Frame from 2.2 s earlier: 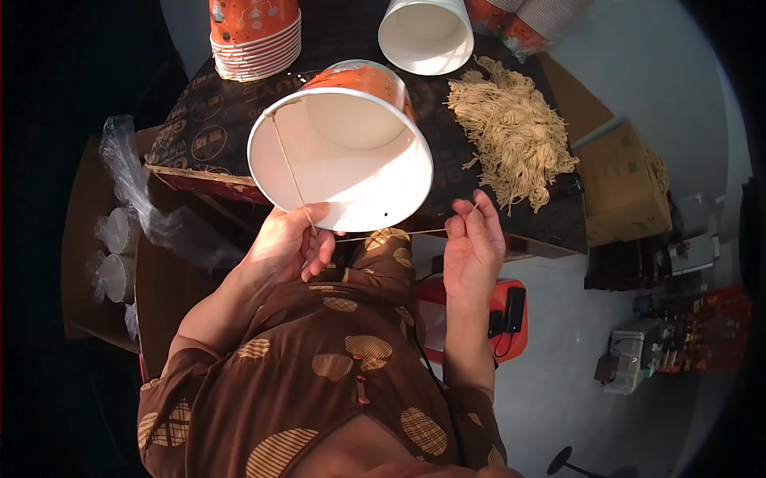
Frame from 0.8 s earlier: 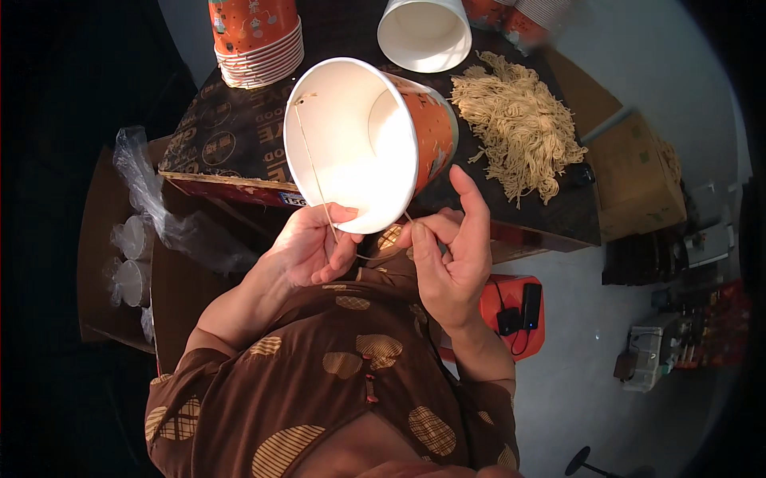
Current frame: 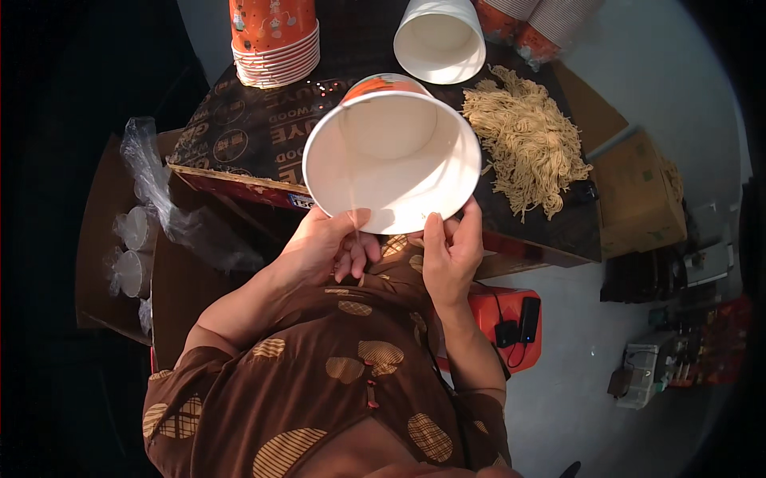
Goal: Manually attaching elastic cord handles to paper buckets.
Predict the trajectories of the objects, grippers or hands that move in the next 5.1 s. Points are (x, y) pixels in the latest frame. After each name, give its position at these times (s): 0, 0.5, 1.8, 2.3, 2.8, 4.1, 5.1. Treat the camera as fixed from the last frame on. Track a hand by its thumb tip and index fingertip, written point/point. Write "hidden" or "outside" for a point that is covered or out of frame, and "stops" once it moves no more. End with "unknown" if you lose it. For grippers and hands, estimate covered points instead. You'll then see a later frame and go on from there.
orange printed paper bucket: (391, 153) (414, 146) (389, 129) (393, 129) (386, 121) (400, 122) (393, 117)
beige elastic cord: (358, 232) (375, 220) (414, 174) (418, 195) (407, 193) (438, 184) (419, 183)
left hand: (363, 209)/(373, 229) (369, 243)/(384, 257) (417, 198)/(415, 193) (415, 192)/(413, 190) (409, 167)/(415, 169) (427, 176)/(422, 177) (425, 173)/(423, 180)
right hand: (432, 215)/(450, 188) (444, 208)/(459, 188) (432, 200)/(438, 178) (438, 199)/(436, 210) (438, 179)/(437, 198) (442, 219)/(455, 205) (439, 201)/(442, 201)

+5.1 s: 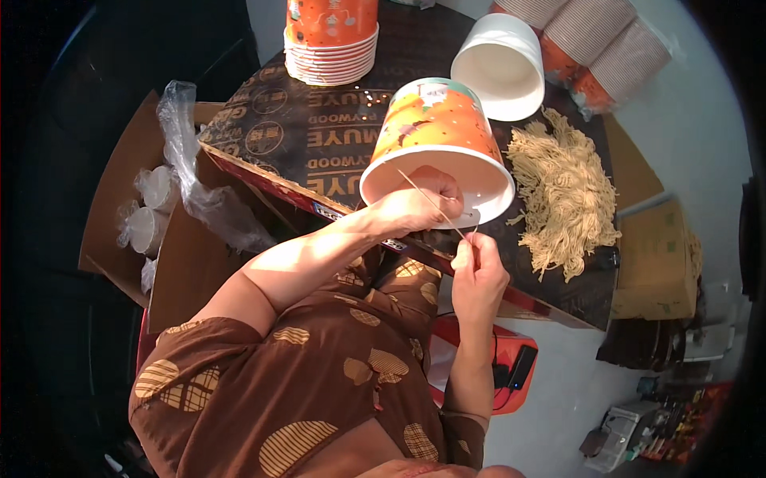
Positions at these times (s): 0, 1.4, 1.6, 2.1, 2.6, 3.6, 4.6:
orange printed paper bucket: (437, 146) (452, 152) (458, 157) (448, 156) (451, 153) (443, 147) (444, 149)
beige elastic cord: (448, 219) (460, 208) (463, 206) (385, 215) (390, 217) (395, 216) (397, 222)
left hand: (456, 211)/(453, 217) (448, 235)/(446, 229) (454, 231)/(450, 227) (449, 223)/(445, 224) (449, 222)/(445, 227) (440, 223)/(444, 219) (444, 219)/(446, 211)
right hand: (463, 242)/(466, 242) (476, 232)/(471, 239) (468, 231)/(467, 235) (452, 253)/(449, 250) (457, 231)/(461, 222) (464, 223)/(466, 215) (457, 227)/(454, 211)

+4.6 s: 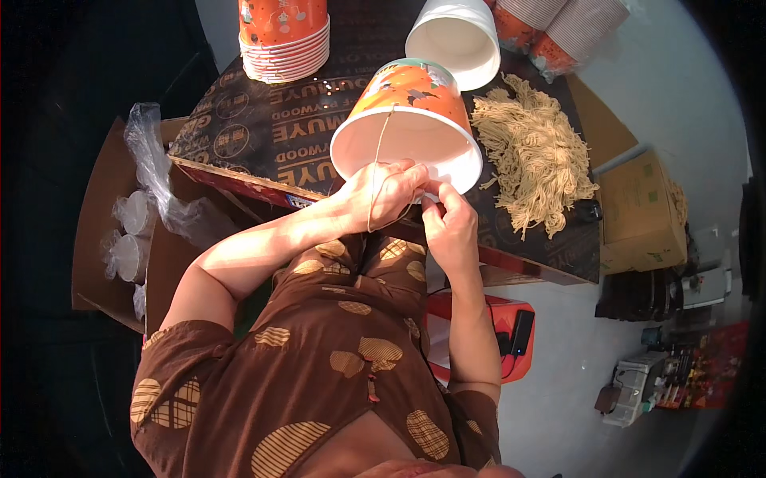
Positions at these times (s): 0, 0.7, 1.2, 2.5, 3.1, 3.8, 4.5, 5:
orange printed paper bucket: (407, 124) (407, 132) (409, 129) (426, 132) (426, 134) (425, 134) (422, 133) (417, 127)
beige elastic cord: (371, 203) (382, 202) (392, 200) (427, 189) (449, 204) (422, 197) (421, 193) (420, 181)
left hand: (417, 192)/(418, 184) (411, 188)/(411, 188) (411, 184)/(409, 185) (428, 194)/(415, 201) (415, 201)/(418, 202) (416, 206)/(418, 206) (413, 206)/(415, 202) (418, 201)/(417, 199)
right hand: (431, 199)/(426, 184) (425, 218)/(427, 212) (431, 227)/(432, 221) (403, 224)/(420, 213) (467, 229)/(458, 231) (428, 222)/(433, 222) (427, 223)/(441, 203) (425, 220)/(430, 204)

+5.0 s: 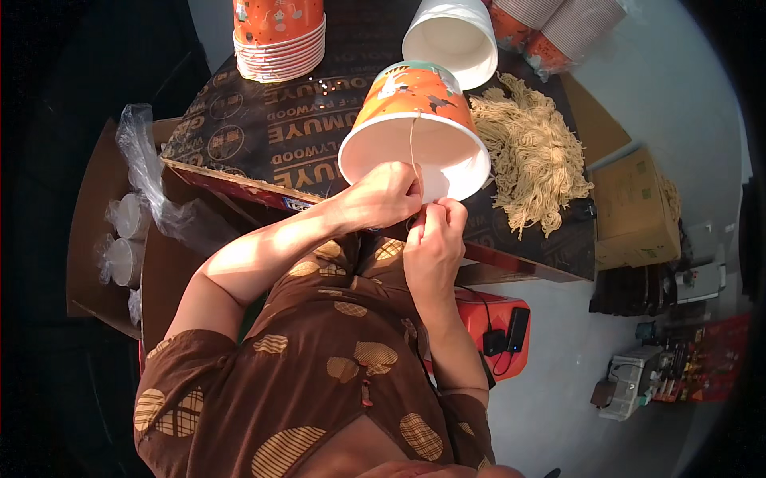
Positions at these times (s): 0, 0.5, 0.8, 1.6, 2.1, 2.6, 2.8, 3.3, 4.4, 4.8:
orange printed paper bucket: (414, 128) (416, 129) (418, 129) (412, 127) (411, 129) (416, 132) (423, 137) (425, 138) (411, 135) (419, 144)
left hand: (416, 202)/(415, 200) (416, 196)/(413, 200) (405, 186)/(416, 195) (400, 199)/(403, 200) (399, 203)/(403, 203) (402, 200)/(402, 200) (402, 197)/(403, 197) (402, 208)/(400, 203) (404, 190)/(402, 186) (383, 233)/(362, 229)
right hand: (423, 221)/(428, 205) (416, 213)/(422, 206) (419, 207)/(422, 208) (416, 207)/(425, 203) (412, 216)/(415, 208) (413, 211)/(415, 210) (413, 212)/(412, 212) (415, 209)/(411, 210) (408, 229)/(412, 228) (456, 200)/(459, 210)

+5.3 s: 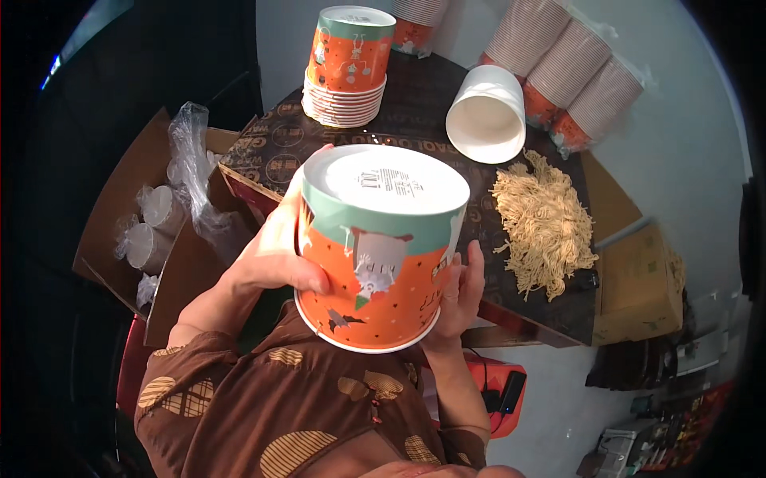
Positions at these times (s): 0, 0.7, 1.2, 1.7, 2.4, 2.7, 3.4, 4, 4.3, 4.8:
orange printed paper bucket: (379, 245) (270, 96) (287, 6) (352, 27) (359, 49) (361, 50) (346, 50) stops
orange printed paper bucket: (486, 124) (486, 124) (486, 124) (486, 124) (486, 124) (486, 124) (490, 129) (489, 134) (489, 137) (483, 141)
left hand: (325, 284)/(341, 157) (210, 108)/(233, 81) outside (335, 9)/outside (366, 28)/(377, 15) (365, 30)/(374, 16) (491, 104)/(499, 98) (502, 110)/(504, 103) (502, 113)/(500, 107) (504, 116)/(498, 110)
right hand: (428, 272)/(458, 250) (473, 266)/(507, 232) (512, 275)/(525, 258) (507, 277)/(518, 262) (504, 277)/(513, 264) (503, 277)/(512, 265) (496, 274)/(504, 262) stops

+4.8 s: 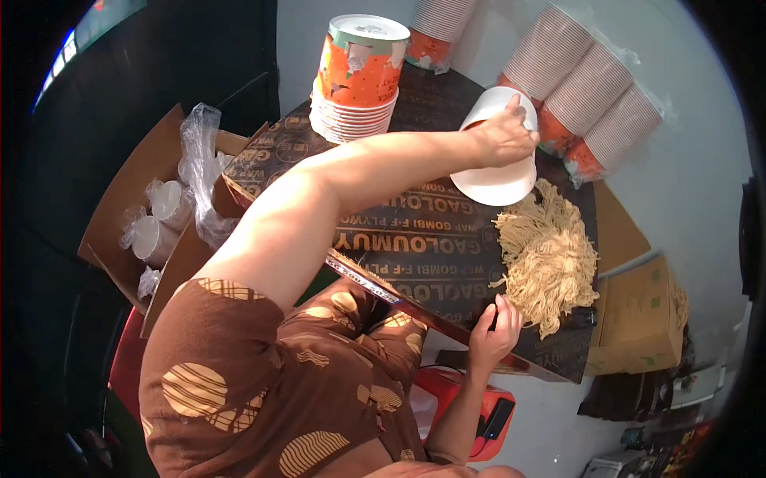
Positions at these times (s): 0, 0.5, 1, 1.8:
orange printed paper bucket: (493, 170) (476, 212) stops
left hand: (517, 146)/(512, 138) (487, 178)/(505, 168) (467, 226)/(489, 192) (425, 254)/(440, 203)
right hand: (493, 306)/(500, 297) (498, 307)/(503, 298) (531, 322)/(533, 320) (539, 316)/(542, 316)

